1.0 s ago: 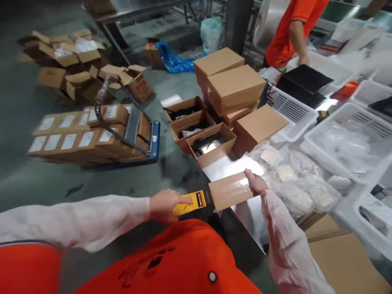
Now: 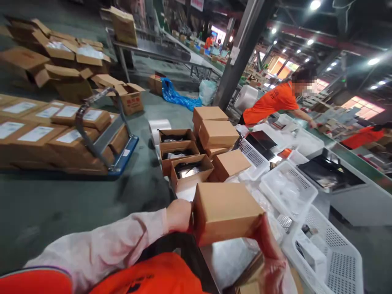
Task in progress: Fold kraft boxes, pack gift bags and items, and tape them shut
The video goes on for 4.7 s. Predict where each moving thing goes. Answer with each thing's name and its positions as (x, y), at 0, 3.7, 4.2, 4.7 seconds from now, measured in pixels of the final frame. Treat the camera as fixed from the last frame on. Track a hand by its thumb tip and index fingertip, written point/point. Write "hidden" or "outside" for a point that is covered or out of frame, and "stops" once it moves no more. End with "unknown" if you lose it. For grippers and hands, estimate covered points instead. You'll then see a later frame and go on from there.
yellow tape dispenser: hidden (227, 197) (230, 217) (211, 206)
small kraft box: (227, 212) (237, 159) stops
small kraft box: (192, 172) (194, 212) hidden hidden
left hand: (193, 225)/(192, 212) (227, 197)/(232, 195) (241, 223)/(240, 221) (199, 209)/(209, 207)
right hand: (264, 208)/(253, 205) (165, 207)/(185, 190) unknown

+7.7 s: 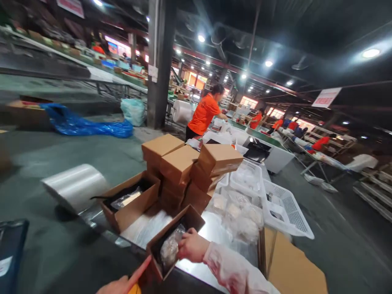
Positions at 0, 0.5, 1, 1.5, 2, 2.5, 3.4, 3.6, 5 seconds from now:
yellow tape dispenser: hidden (144, 283) (139, 267) outside (146, 269) (156, 287) (157, 261) (182, 235) (206, 238)
small kraft box: (175, 243) (169, 244) (171, 245) (178, 254) (186, 240) (195, 248) (196, 251) (194, 251) (204, 246)
right hand: (177, 264)/(180, 262) (174, 231)/(192, 217) unknown

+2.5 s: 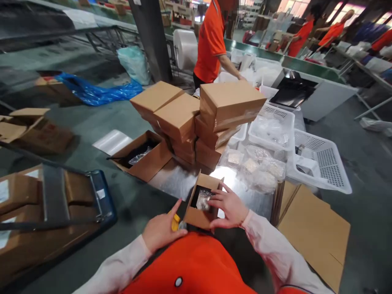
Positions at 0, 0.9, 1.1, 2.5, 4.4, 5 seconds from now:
yellow tape dispenser: (175, 223) (174, 207) (186, 193) (216, 193) (125, 145) (137, 148)
small kraft box: (204, 202) (209, 201) (208, 200) (216, 198) (140, 86) (166, 80)
left hand: (183, 229)/(179, 201) (180, 217)/(187, 203) (182, 206)/(194, 187) (207, 207)/(215, 192) (136, 136)/(133, 135) (161, 124)/(157, 119)
right hand: (204, 221)/(204, 203) (182, 226)/(189, 197) (181, 228)/(189, 197) (211, 208)/(207, 212) (164, 73)/(164, 47) (190, 69)/(191, 62)

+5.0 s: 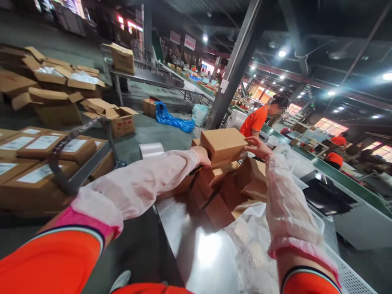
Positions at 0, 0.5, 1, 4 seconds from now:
yellow tape dispenser: (181, 177) (184, 182) (117, 220) (147, 222)
small kraft box: (175, 188) (173, 183) (171, 178) (182, 210)
left hand: (204, 169)/(202, 163) (189, 188)/(192, 174) (103, 234)/(129, 207) (141, 234)/(148, 227)
right hand: (241, 147)/(243, 143) (240, 167)/(242, 155) (172, 187)/(170, 190) (142, 223)/(172, 196)

